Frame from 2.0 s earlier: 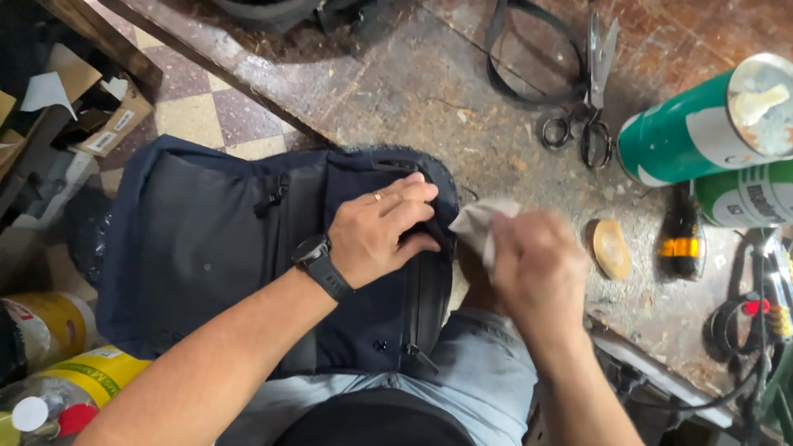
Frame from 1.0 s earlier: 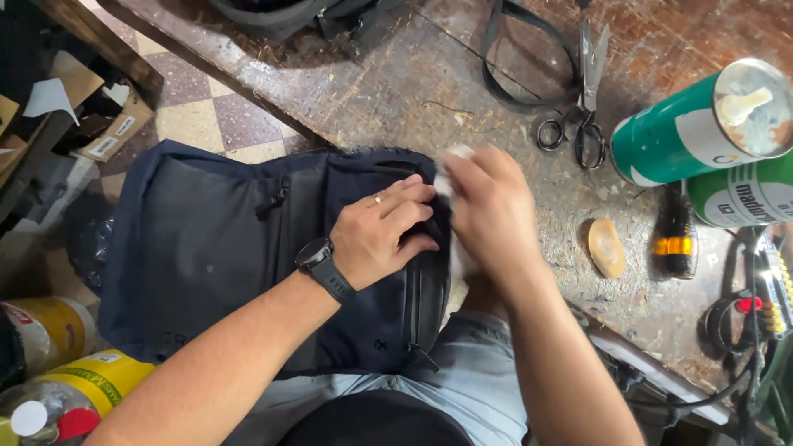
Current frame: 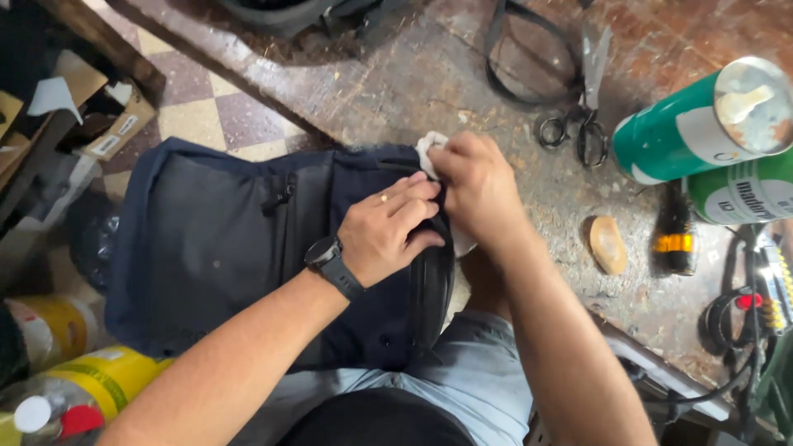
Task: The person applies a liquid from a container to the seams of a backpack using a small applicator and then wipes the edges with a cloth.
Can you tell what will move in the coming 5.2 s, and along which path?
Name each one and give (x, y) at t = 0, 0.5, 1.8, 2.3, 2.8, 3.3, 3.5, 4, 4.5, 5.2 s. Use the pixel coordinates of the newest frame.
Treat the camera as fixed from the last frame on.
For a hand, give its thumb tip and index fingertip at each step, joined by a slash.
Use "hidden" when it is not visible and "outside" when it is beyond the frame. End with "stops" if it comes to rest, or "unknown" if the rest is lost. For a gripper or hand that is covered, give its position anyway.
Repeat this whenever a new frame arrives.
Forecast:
navy and black backpack: (279, 254) (278, 254) (285, 251) (282, 254) (298, 256) (329, 278) (300, 261) (307, 256) (290, 260) (275, 237)
white cloth: (434, 155) (449, 183) (464, 223) (470, 246) (454, 298) (474, 257) (479, 257) (418, 349) (453, 255) (414, 180)
left hand: (451, 238)/(434, 212) (453, 238)/(436, 213) (451, 235)/(437, 211) (448, 235)/(435, 212) (457, 238)/(437, 215) (432, 198)/(426, 188) (383, 170)/(378, 175) (385, 150)/(368, 156) (312, 182)/(366, 163) (361, 187)/(386, 169)
right hand: (448, 179)/(439, 179) (461, 203)/(451, 200) (476, 227)/(461, 211) (483, 245)/(465, 225) (468, 295)/(456, 281) (482, 252)/(468, 281) (483, 256)/(484, 283) (424, 292)/(412, 307) (445, 250)/(437, 266) (424, 207)/(413, 195)

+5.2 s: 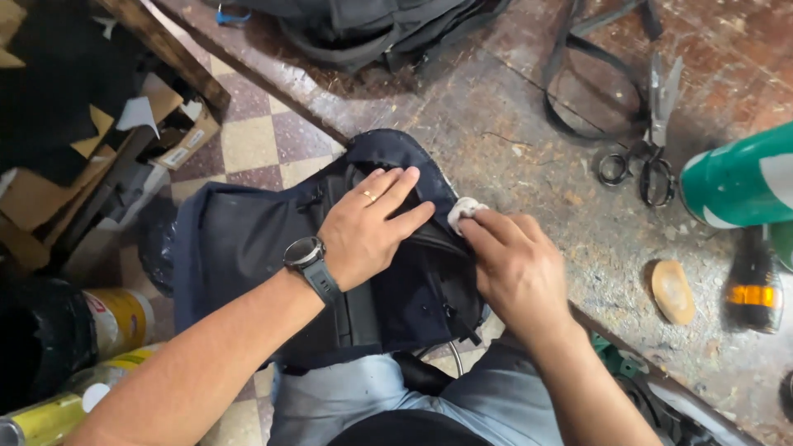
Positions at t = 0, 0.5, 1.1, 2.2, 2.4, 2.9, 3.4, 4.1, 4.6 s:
navy and black backpack: (328, 263) (319, 258) (318, 258) (320, 261) (319, 263) (324, 258) (324, 258) (317, 260) (310, 258)
white cloth: (466, 214) (461, 206) (454, 202) (435, 176) (461, 215) (719, 295) (763, 329) stops
tan oval rubber piece: (672, 291) (672, 291) (672, 291) (672, 291) (672, 291) (672, 291) (666, 283) (472, 222) (457, 213)
left hand: (412, 218)/(438, 201) (415, 211)/(431, 184) (410, 214)/(427, 187) (407, 223)/(429, 189) (404, 226)/(428, 190) (401, 230)/(428, 191) (398, 232)/(438, 206) (397, 228)/(440, 210) (405, 231)/(443, 209)
right hand: (474, 241)/(464, 229) (474, 224)/(456, 210) (464, 222)/(452, 213) (460, 212)/(440, 198) (479, 235)/(458, 223) (666, 277)/(666, 250) (649, 295)/(680, 281) (485, 219)/(488, 207) (469, 203)/(470, 206)

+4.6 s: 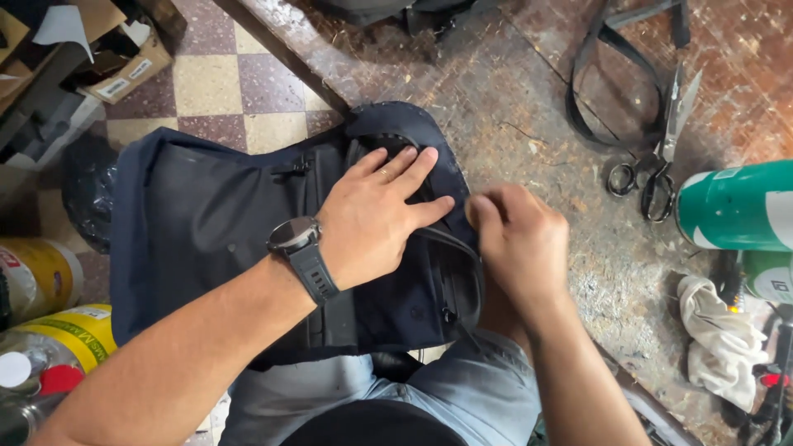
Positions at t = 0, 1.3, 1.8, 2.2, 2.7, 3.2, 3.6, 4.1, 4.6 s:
tan oval rubber piece: (471, 211) (444, 145) (580, 225) (542, 214) (468, 209) (466, 206) (465, 196) (460, 190) (446, 153)
left hand: (406, 221)/(452, 202) (416, 221)/(450, 204) (404, 220)/(449, 204) (406, 218)/(449, 206) (411, 220)/(451, 204) (412, 222)/(451, 206) (423, 223)/(453, 207) stops
right hand: (482, 199)/(482, 202) (453, 143)/(461, 156) (588, 219)/(586, 217) (556, 202)/(555, 201) (480, 197)/(477, 196) (470, 183)/(472, 186) (465, 179)/(471, 177) (461, 172)/(467, 171) (451, 148)/(456, 147)

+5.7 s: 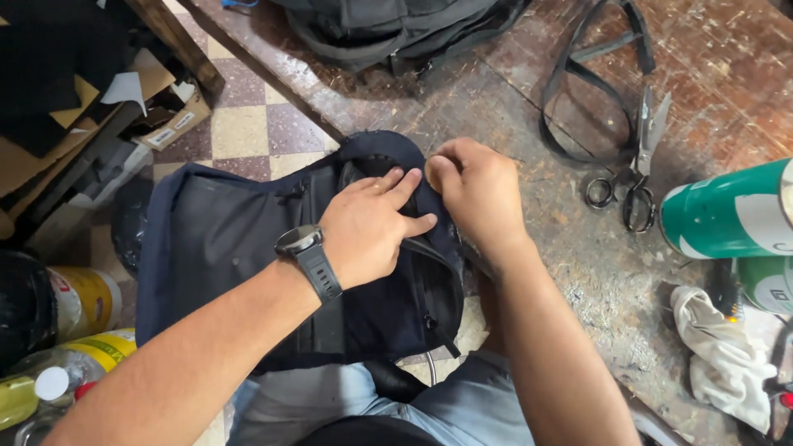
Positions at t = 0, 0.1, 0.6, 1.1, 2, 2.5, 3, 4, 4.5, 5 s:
navy and black backpack: (300, 258) (299, 259) (305, 258) (317, 263) (348, 286) (347, 296) (325, 246) (292, 243) (279, 242) (277, 240)
tan oval rubber piece: (434, 173) (435, 191) hidden hidden (659, 349) stops
teal can with white spout: (731, 211) (731, 211) (731, 211) (731, 211) (731, 211) (731, 211) (731, 211) (759, 226) (577, 259) (564, 243)
left hand: (403, 231)/(438, 219) (407, 229)/(438, 216) (407, 229)/(438, 222) (396, 246)/(430, 227) (414, 248)/(440, 226) (427, 241)/(439, 256) (460, 245)/(438, 232) (447, 229)/(452, 241) (436, 229)/(447, 240) (434, 228)/(447, 239)
right hand: (435, 165)/(437, 165) (436, 180)/(441, 179) (460, 218)/(464, 218) (524, 356)/(522, 354) (448, 320)/(439, 311) (485, 279)/(481, 274) (513, 263)/(527, 255) (675, 248)/outside (558, 314)/(602, 228) (551, 303)/(564, 209)

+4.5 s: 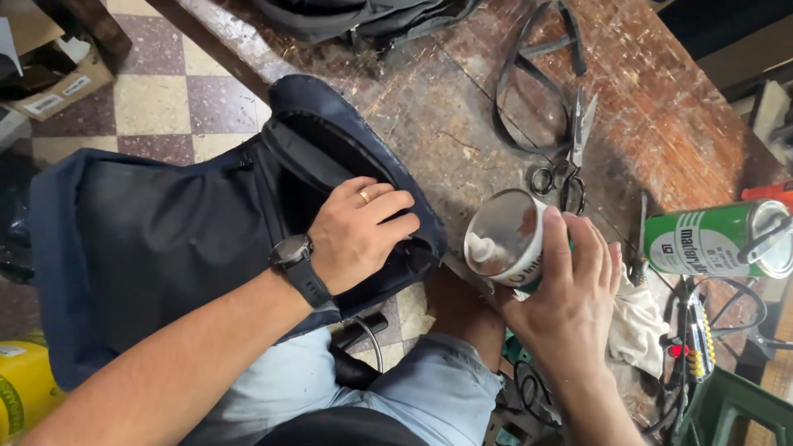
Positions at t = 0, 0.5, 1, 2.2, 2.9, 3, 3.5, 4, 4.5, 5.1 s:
navy and black backpack: (229, 229) (225, 227) (225, 226) (225, 223) (224, 225) (224, 225) (237, 217) (259, 232) (264, 236) (245, 227)
white cloth: (638, 325) (638, 325) (638, 325) (638, 325) (638, 325) (638, 325) (638, 325) (638, 325) (641, 282) (428, 209)
teal can with white spout: (527, 243) (518, 228) (518, 222) (478, 151) (457, 122) (463, 121) (672, 167) (642, 170) stops
left hand: (400, 215)/(411, 226) (398, 214)/(411, 225) (398, 212)/(410, 224) (398, 214)/(412, 220) (395, 212)/(408, 222) (397, 212)/(408, 222) (417, 229)/(413, 219) (404, 217)/(420, 224) (403, 217)/(413, 226) (408, 224)/(412, 216)
right hand: (511, 294)/(553, 213) (505, 284)/(521, 195) (508, 274)/(518, 187) (466, 196)/(469, 110) (443, 174)/(460, 72) (445, 171)/(497, 67) (627, 180)/(750, 169) (634, 200)/(693, 205) (637, 290)/(637, 288) (434, 229)/(417, 213)

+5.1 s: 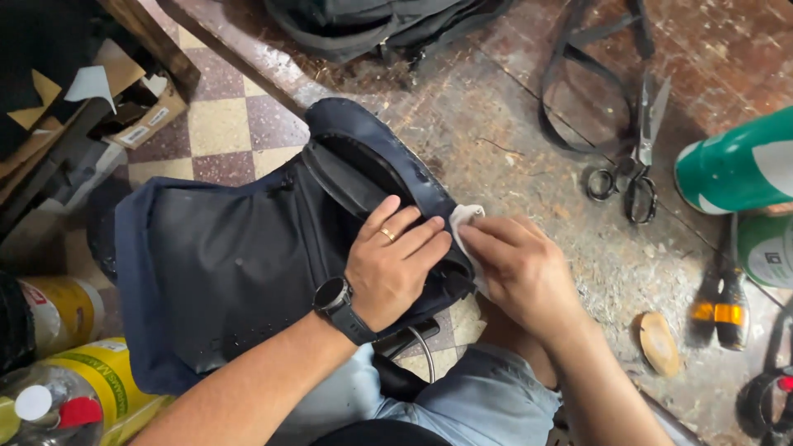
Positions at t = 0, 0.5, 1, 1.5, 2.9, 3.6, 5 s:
navy and black backpack: (285, 254) (286, 245) (282, 243) (285, 247) (291, 248) (286, 245) (288, 232)
white cloth: (467, 229) (416, 169) (427, 175) (414, 160) (388, 134) (516, 271) (436, 167)
left hand: (446, 246)/(451, 236) (440, 241)/(446, 232) (442, 246)/(449, 235) (439, 246)/(445, 234) (445, 245)/(449, 240) (429, 228)/(434, 234) (429, 224)/(431, 213)
right hand: (475, 247)/(456, 231) (437, 200)/(421, 184) (445, 212)/(428, 193) (429, 199)/(412, 184) (405, 175)/(389, 163) (553, 317)/(509, 273) (436, 198)/(434, 202)

